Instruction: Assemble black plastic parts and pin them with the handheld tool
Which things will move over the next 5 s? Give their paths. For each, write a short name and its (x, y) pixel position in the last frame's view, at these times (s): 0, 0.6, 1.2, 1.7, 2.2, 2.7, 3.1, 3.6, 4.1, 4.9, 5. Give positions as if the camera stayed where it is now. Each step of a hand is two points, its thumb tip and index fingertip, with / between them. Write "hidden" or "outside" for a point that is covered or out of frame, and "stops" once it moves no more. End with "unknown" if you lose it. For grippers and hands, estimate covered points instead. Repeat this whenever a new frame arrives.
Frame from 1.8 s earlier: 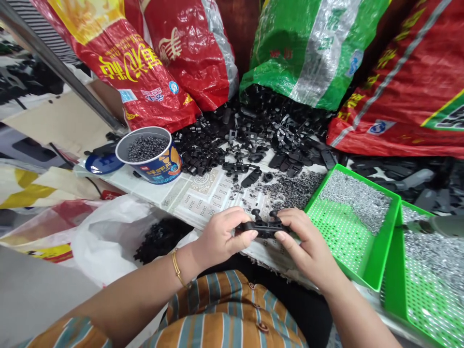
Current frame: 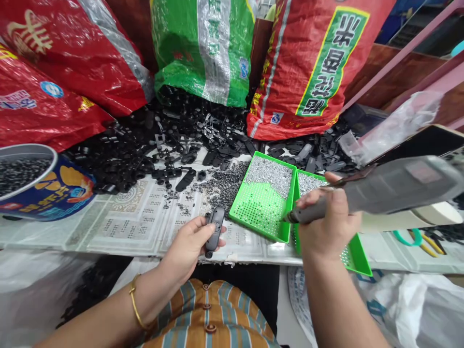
black plastic assembly with cover: (215, 230) (214, 228) (215, 228) (215, 227) (215, 225) (213, 224) (216, 232) (215, 234) (213, 240) (217, 242) (217, 242)
gray electric screwdriver: (373, 192) (325, 197) (324, 199) (287, 203) (263, 203) (243, 211) (327, 211) (331, 208) (329, 210) (318, 214) (300, 210)
left hand: (216, 224)/(215, 226) (215, 223)/(215, 227) (218, 222)/(217, 225) (219, 223)/(214, 229) (219, 222)/(215, 227) (219, 223)/(216, 228) (220, 229)/(222, 230) (218, 225)/(213, 226) (221, 226)/(217, 225) (225, 229)/(221, 227) (224, 229)/(220, 226)
right hand: (339, 191)/(332, 178) (311, 198)/(297, 188) (313, 200)/(297, 189) (301, 201)/(267, 187) (266, 204)/(246, 198) (247, 220)/(231, 211) (348, 214)/(305, 188) (316, 209)/(297, 195) (315, 210)/(294, 195) (334, 212)/(289, 192) (315, 208)/(274, 192)

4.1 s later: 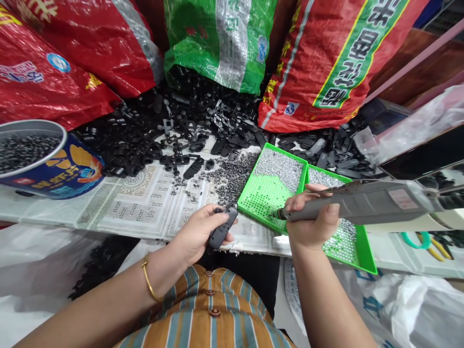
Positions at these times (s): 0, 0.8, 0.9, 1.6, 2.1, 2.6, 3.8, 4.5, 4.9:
black plastic assembly with cover: (222, 228) (225, 231) (225, 230) (225, 229) (224, 227) (231, 211) (233, 202) (237, 207) (236, 212)
gray electric screwdriver: (355, 204) (361, 207) (348, 201) (320, 194) (314, 202) (297, 176) (359, 201) (384, 209) (358, 205)
left hand: (230, 215)/(225, 214) (233, 219)/(229, 217) (233, 218)/(228, 215) (232, 216)/(227, 214) (236, 216)/(229, 214) (239, 201)/(236, 190) (223, 209)/(220, 213) (227, 213)/(226, 215) (233, 217)/(231, 219)
right hand: (334, 204)/(310, 188) (366, 205)/(311, 184) (346, 201)/(296, 182) (285, 198)/(261, 194) (278, 207)/(255, 198) (249, 194)/(255, 189) (333, 199)/(311, 187) (377, 206)/(330, 186) (410, 210)/(315, 178)

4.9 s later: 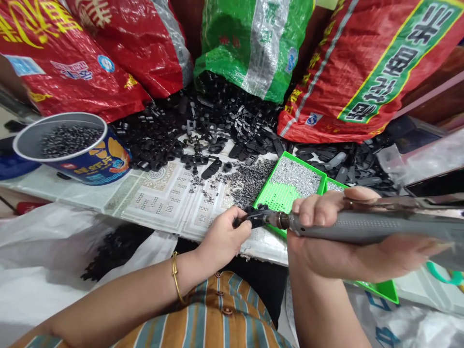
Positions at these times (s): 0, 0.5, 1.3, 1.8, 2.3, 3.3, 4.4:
black plastic assembly with cover: (254, 217) (252, 217) (263, 220) (270, 228) (254, 224) (204, 200) (206, 205)
gray electric screwdriver: (392, 227) (373, 220) (443, 250) (381, 211) (346, 189) stops
left hand: (250, 222)/(248, 224) (250, 222)/(248, 225) (259, 225)/(256, 225) (251, 234)/(249, 231) (237, 235)/(237, 231) (202, 198)/(206, 196) (205, 205)/(211, 199)
right hand: outside/(354, 195) (399, 221)/(327, 197) unknown

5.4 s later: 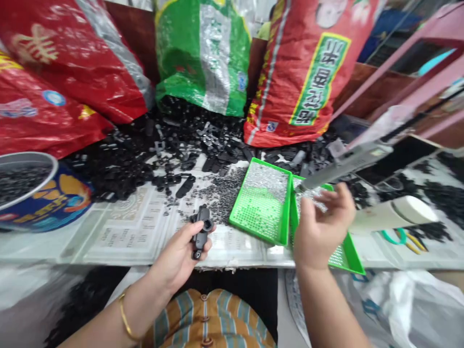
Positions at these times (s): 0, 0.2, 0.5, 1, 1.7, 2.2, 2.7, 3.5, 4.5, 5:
black plastic assembly with cover: (201, 231) (223, 242) (232, 244) (237, 244) (236, 244) (242, 246) (238, 247) (234, 244) stops
gray electric screwdriver: (345, 165) (348, 165) (420, 194) (437, 256) (426, 259) (428, 266) (354, 238) (344, 236) (340, 231) (334, 237)
left hand: (205, 223)/(209, 224) (227, 233)/(229, 237) (235, 236)/(238, 241) (240, 235)/(244, 240) (238, 236)/(244, 244) (245, 241)/(247, 244) (244, 242)/(240, 246) (240, 237)/(235, 242) (239, 236)/(237, 241) (234, 231)/(235, 242)
right hand: (305, 201)/(339, 186) (326, 168)/(348, 165) (374, 194)/(377, 187) (406, 251)/(373, 231) (400, 257)/(368, 234) outside/(405, 235) (381, 248)/(314, 216) (365, 240)/(306, 212) (347, 244)/(296, 216) (327, 250)/(286, 234)

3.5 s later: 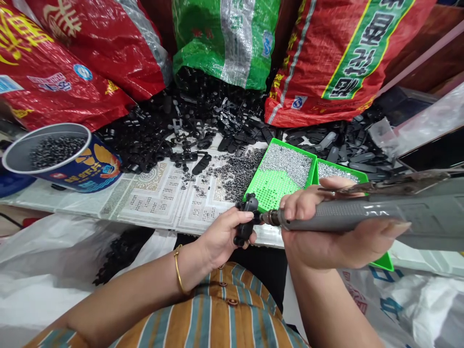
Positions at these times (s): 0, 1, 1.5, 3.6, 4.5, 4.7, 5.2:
gray electric screwdriver: (381, 216) (375, 212) (370, 219) hidden (358, 164) stops
black plastic chassis frame: hidden hidden hidden hidden (203, 163) (212, 186) (207, 196)
left hand: (253, 213)/(247, 218) (251, 212)/(249, 217) (247, 208)/(247, 218) (182, 136)/(189, 137) (210, 165)/(210, 162) (217, 191)/(212, 181) (209, 199)/(199, 191)
right hand: (416, 215)/(334, 185) (389, 218)/(320, 189) (360, 222)/(306, 207) unknown

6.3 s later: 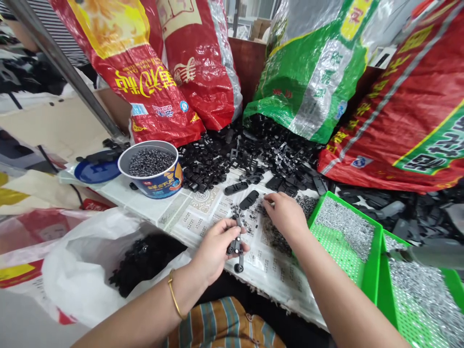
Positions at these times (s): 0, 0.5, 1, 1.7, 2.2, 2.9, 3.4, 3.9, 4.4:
black plastic chassis frame: (238, 244) (235, 231) (247, 249) (252, 254) (255, 258) (247, 241) (233, 229) (234, 229) (242, 221)
left hand: (238, 228)/(235, 228) (247, 233)/(235, 224) unknown
right hand: (267, 203)/(265, 202) (258, 232)/(251, 227) (257, 247)/(258, 242) (263, 240)/(264, 247) (265, 243)/(266, 249) (252, 251)/(255, 259) (261, 213)/(259, 211) (266, 207)/(265, 208) (260, 227)/(260, 226)

